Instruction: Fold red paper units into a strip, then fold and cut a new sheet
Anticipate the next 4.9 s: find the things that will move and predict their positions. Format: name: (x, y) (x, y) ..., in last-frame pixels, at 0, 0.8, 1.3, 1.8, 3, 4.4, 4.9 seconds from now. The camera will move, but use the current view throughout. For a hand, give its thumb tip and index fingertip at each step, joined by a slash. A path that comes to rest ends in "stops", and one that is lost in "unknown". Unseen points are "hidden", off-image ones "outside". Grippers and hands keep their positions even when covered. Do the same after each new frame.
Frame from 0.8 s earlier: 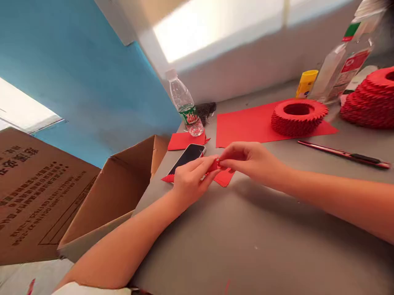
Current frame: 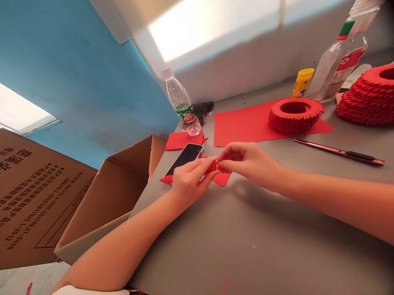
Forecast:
strip of interlocked red paper units: (187, 174) (185, 174) (183, 175) (176, 168) (169, 168) (179, 169) (178, 168)
stack of small red paper rectangles: (222, 178) (222, 178) (222, 178) (212, 171) (200, 180) stops
left hand: (216, 171)/(218, 160) (217, 171)/(221, 160) (219, 172)/(221, 160) (205, 160)/(206, 148) (198, 155)/(197, 142) (204, 163)/(206, 150) (204, 162)/(204, 149)
right hand: (224, 165)/(220, 165) (221, 167)/(220, 156) (223, 165)/(228, 171) (221, 188)/(222, 184) (201, 158)/(201, 161) (208, 156)/(209, 152) (210, 155)/(212, 152)

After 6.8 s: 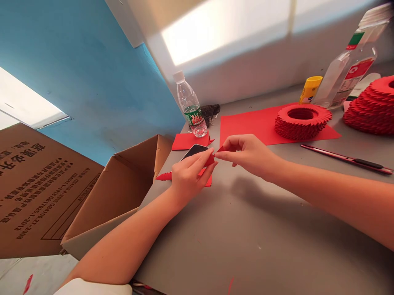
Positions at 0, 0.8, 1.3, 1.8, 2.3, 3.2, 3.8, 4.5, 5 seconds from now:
folded red paper unit: (212, 141) (212, 141) (212, 141) (212, 141) (209, 139) (222, 142) (230, 138) (221, 160) (221, 159)
left hand: (213, 163)/(215, 151) (213, 163)/(214, 151) (213, 164)/(215, 150) (213, 164)/(216, 152) (212, 161)/(211, 147) (188, 169)/(190, 142) (210, 171)/(213, 150) (214, 170)/(219, 154) (214, 170)/(219, 154)
right hand: (218, 155)/(224, 159) (220, 151)/(220, 155) (218, 156)/(219, 161) (218, 159)/(219, 165) (212, 137)/(210, 134) (222, 148)/(221, 149) (227, 143)/(223, 136) (226, 161)/(223, 161) (226, 159)/(223, 160)

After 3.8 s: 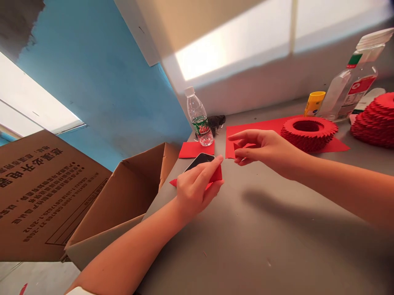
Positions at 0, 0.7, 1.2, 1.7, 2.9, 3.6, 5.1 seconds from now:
strip of interlocked red paper units: (197, 178) (198, 179) (197, 180) (197, 180) (195, 181) (199, 186) (263, 151)
folded red paper unit: (238, 147) (231, 168) (230, 167) (230, 167) (231, 166) (235, 176) hidden
left hand: (218, 179)/(222, 159) (221, 179)/(228, 163) (222, 178)/(228, 163) (221, 178)/(228, 162) (222, 175)/(227, 160) (231, 183)/(236, 169) (206, 169)/(206, 156)
right hand: (235, 152)/(231, 145) (235, 170)/(232, 169) (235, 168)/(231, 168) (235, 168)/(232, 169) (236, 164)/(234, 170) (235, 175)/(241, 184) (284, 154)/(282, 152)

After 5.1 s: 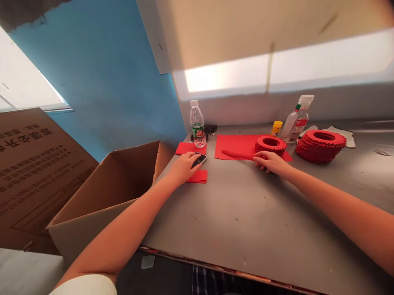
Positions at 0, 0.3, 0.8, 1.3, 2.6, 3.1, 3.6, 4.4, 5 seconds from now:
smartphone in white case: (198, 161) (194, 163) (194, 163) (195, 164) (194, 166) (193, 166) (193, 167) (194, 166) (191, 167)
small red paper sheet: hidden hidden hidden hidden hidden hidden hidden (207, 176) (233, 173)
left hand: (200, 162)/(200, 153) (197, 171)/(191, 160) (198, 172)/(191, 158) (200, 166)/(195, 157) (200, 168)/(192, 149) (200, 167)/(192, 149) (201, 167)/(192, 150) (200, 168)/(193, 152) (233, 163)/(234, 168)
right hand: (254, 158)/(253, 158) (242, 163)/(243, 160) (203, 182)/(201, 182) (207, 182)/(204, 184) (212, 175)/(211, 181) (201, 178)/(206, 180) (206, 174)/(204, 179) (219, 174)/(214, 177) (248, 168)/(239, 169)

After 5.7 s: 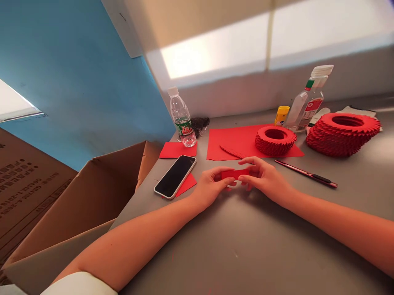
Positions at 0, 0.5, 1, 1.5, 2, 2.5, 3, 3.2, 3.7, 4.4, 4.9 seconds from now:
small red paper sheet: (235, 175) (234, 177) (234, 177) (234, 177) (232, 175) (228, 174) (233, 181) (235, 180) (237, 181) (237, 183) (238, 184)
left hand: (237, 179)/(236, 169) (238, 180)/(238, 176) (237, 180)/(238, 177) (235, 180)/(236, 173) (232, 178)/(229, 164) (230, 176)/(222, 159) (234, 191)/(238, 165) (238, 191)/(237, 164) (237, 191)/(233, 162) (234, 189)/(238, 167) (234, 188)/(237, 169)
right hand: (240, 177)/(239, 168) (241, 175)/(243, 178) (239, 178)/(240, 180) (237, 179)/(240, 180) (238, 180)/(236, 172) (240, 186)/(232, 179) (236, 184)/(237, 185) (238, 181)/(235, 171) (238, 179)/(236, 182) (238, 182)/(234, 184) (239, 179)/(239, 183)

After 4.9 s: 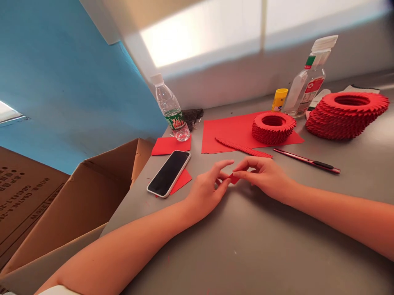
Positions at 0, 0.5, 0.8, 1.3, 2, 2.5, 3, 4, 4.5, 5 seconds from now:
left hand: (230, 182)/(233, 161) (228, 170)/(226, 154) (233, 176)/(230, 158) (229, 182)/(230, 182) (229, 182)/(230, 181) (231, 183)/(231, 182) (229, 183)/(231, 181) (233, 186)/(233, 178) (229, 188)/(237, 186) (233, 187)/(237, 185)
right hand: (235, 172)/(235, 176) (235, 174)/(236, 175) (236, 172)/(239, 175) (240, 176)/(242, 179) (246, 186)/(238, 190) (246, 185)/(239, 191) (250, 185)/(250, 190) (237, 190)/(235, 182) (243, 176)/(243, 179) (244, 185)/(239, 188)

